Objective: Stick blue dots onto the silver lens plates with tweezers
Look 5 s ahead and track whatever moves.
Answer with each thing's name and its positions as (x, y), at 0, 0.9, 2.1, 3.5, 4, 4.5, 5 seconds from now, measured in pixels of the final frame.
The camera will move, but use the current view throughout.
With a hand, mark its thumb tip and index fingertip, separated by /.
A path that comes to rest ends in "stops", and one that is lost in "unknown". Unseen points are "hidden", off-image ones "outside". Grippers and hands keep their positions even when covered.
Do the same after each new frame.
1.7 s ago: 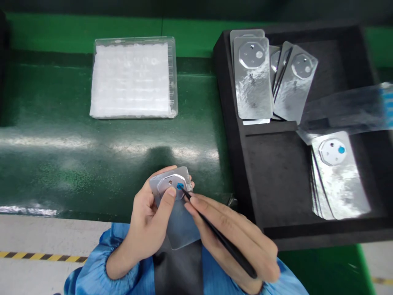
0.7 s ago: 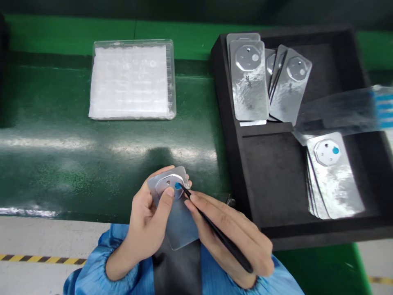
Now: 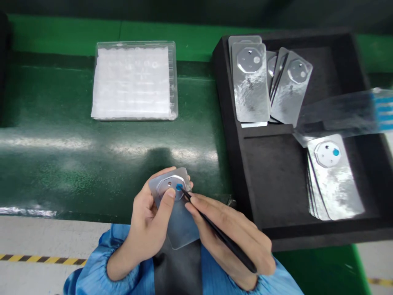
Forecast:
black tweezers: (220, 232) (214, 230) (230, 217) (234, 219) (233, 222) (231, 232) (223, 250)
right hand: (191, 208)/(190, 198) (191, 211)/(187, 201) (191, 200)/(194, 194) (197, 202)/(198, 197) (195, 202)/(195, 200) (193, 207)/(191, 203) (190, 216)/(190, 210)

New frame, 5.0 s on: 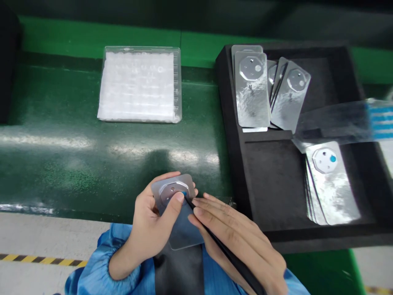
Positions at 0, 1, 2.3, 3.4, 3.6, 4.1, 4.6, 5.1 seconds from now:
black tweezers: (226, 250) (237, 230) (265, 247) (203, 234) (203, 234) (204, 235) (200, 237) (204, 243)
silver lens plate: (179, 211) (179, 215) (179, 216) (176, 220) (176, 219) (176, 219) (176, 224) (176, 228)
left hand: (182, 192)/(179, 176) (186, 200)/(178, 173) (185, 197)/(177, 173) (176, 192)/(177, 171) (176, 190)/(176, 171) (177, 194)/(178, 173) (183, 197)/(179, 176) (178, 190)/(180, 176)
right hand: (192, 217)/(195, 210) (195, 211)/(195, 206) (242, 227)/(217, 214) (191, 207)/(178, 199) (191, 206)/(178, 202) (191, 204)/(181, 201) (192, 213)/(180, 203) (195, 214)/(179, 206)

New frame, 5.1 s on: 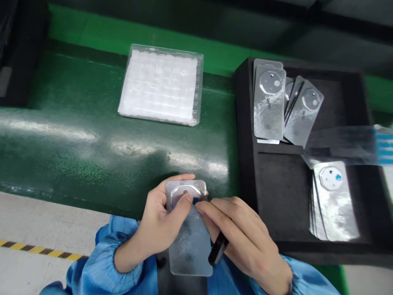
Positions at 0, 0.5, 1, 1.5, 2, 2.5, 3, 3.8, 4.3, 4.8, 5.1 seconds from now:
black tweezers: (219, 244) (225, 235) (221, 242) (221, 251) (223, 246) (219, 245) (223, 255) (336, 273) outside outside (294, 111)
silver lens plate: (189, 228) (188, 222) (187, 225) (188, 226) (188, 225) (188, 222) (188, 227) (191, 223) (183, 215) (194, 217) (190, 214)
blue dot sticker: (196, 200) hidden hidden hidden (197, 203) (197, 204) (196, 204) (250, 227) hidden hidden hidden
left hand: (194, 191)/(195, 178) (195, 193)/(196, 180) (193, 192)/(197, 179) (196, 196)/(195, 179) (194, 193)/(194, 180) (196, 195)/(198, 181) (197, 194)/(197, 182) (187, 186)/(187, 173) (192, 184)/(178, 168) (190, 186)/(181, 162) (183, 184)/(178, 162)
right hand: (210, 216)/(194, 206) (203, 206)/(197, 198) (207, 212)/(196, 203) (214, 221)/(195, 211) (211, 217)/(197, 210) (207, 212)/(195, 205) (216, 222)/(196, 211) (260, 224)/(260, 239) (329, 287)/(328, 286) (308, 200)/(297, 185) (276, 116)/(254, 109)

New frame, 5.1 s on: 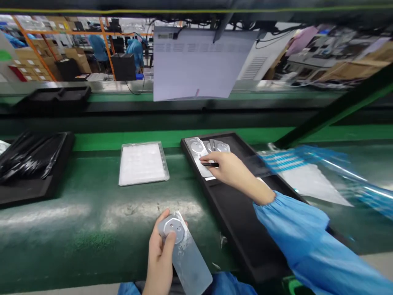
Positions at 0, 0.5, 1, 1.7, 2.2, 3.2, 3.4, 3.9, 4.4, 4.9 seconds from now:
black tweezers: (211, 164) (159, 149) (176, 150) (193, 209) (188, 213) (185, 214) (186, 213) (181, 217) stops
silver lens plate: (186, 253) (187, 239) (186, 246) (173, 243) (173, 244) (172, 248) stops
small clear round lens: hidden hidden (160, 164) (171, 218) (167, 217) (169, 224) (169, 222) (164, 223) stops
left hand: (172, 224)/(168, 210) (176, 226)/(170, 210) (169, 224)/(161, 208) (168, 220)/(173, 219) (167, 219)/(171, 221) (173, 226)/(171, 222) (172, 227)/(169, 219) (167, 228)/(157, 213) (168, 228)/(155, 209) (165, 227)/(152, 208)
right hand: (206, 167)/(195, 165) (152, 154)/(154, 152) (151, 159)/(160, 167) (166, 220)/(171, 223) (162, 222)/(168, 226) (161, 225)/(173, 229) (163, 221)/(174, 227) (161, 221)/(168, 230) stops

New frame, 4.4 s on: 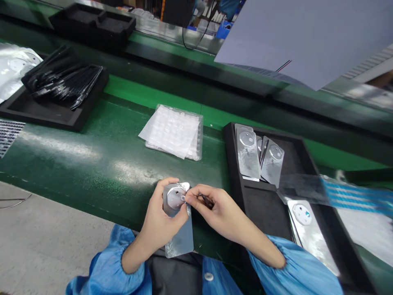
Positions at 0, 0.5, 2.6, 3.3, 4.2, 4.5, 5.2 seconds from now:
black tweezers: (207, 201) (205, 202) hidden (335, 243) (292, 291) (283, 290) (236, 262)
silver lens plate: (178, 220) (178, 220) (192, 208) (277, 162) stops
silver lens plate: (313, 236) (313, 236) (313, 236) (311, 233) (208, 243) (204, 239) (201, 240)
blue dot sticker: (308, 215) (308, 215) (308, 215) (306, 211) (232, 218) (203, 221) (206, 222)
left hand: (185, 205)/(176, 182) (184, 203)/(174, 180) (210, 210)/(187, 180) (217, 211)/(204, 202) (221, 218)/(208, 222) (218, 223)/(211, 215) (212, 225)/(217, 217)

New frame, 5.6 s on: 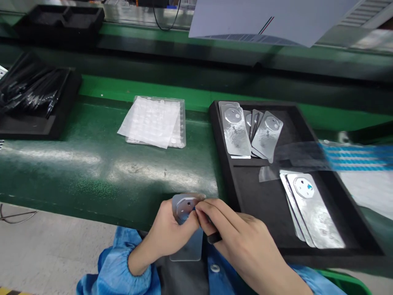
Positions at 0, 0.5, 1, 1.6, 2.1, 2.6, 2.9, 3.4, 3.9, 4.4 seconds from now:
black tweezers: (214, 237) (222, 245) (221, 245) (230, 212) (236, 190) (163, 116) (164, 115) (165, 117) (210, 130) (213, 219)
silver lens plate: (187, 228) (189, 231) (190, 232) (181, 228) (173, 221) (175, 217) (175, 216) (177, 216) (181, 218) (183, 224)
small clear round lens: hidden hidden hidden hidden hidden hidden hidden hidden (174, 144) (181, 196)
left hand: (201, 208)/(209, 203) (199, 211)/(205, 203) (195, 211)/(199, 191) (195, 202)/(185, 184) (177, 197)/(168, 176) (174, 196)/(170, 176) (175, 197)/(171, 176) (175, 196)/(169, 175) (172, 192)/(154, 167) (179, 197)/(186, 195)
right hand: (214, 214)/(197, 208) (212, 217)/(197, 211) (207, 217)/(197, 212) unknown

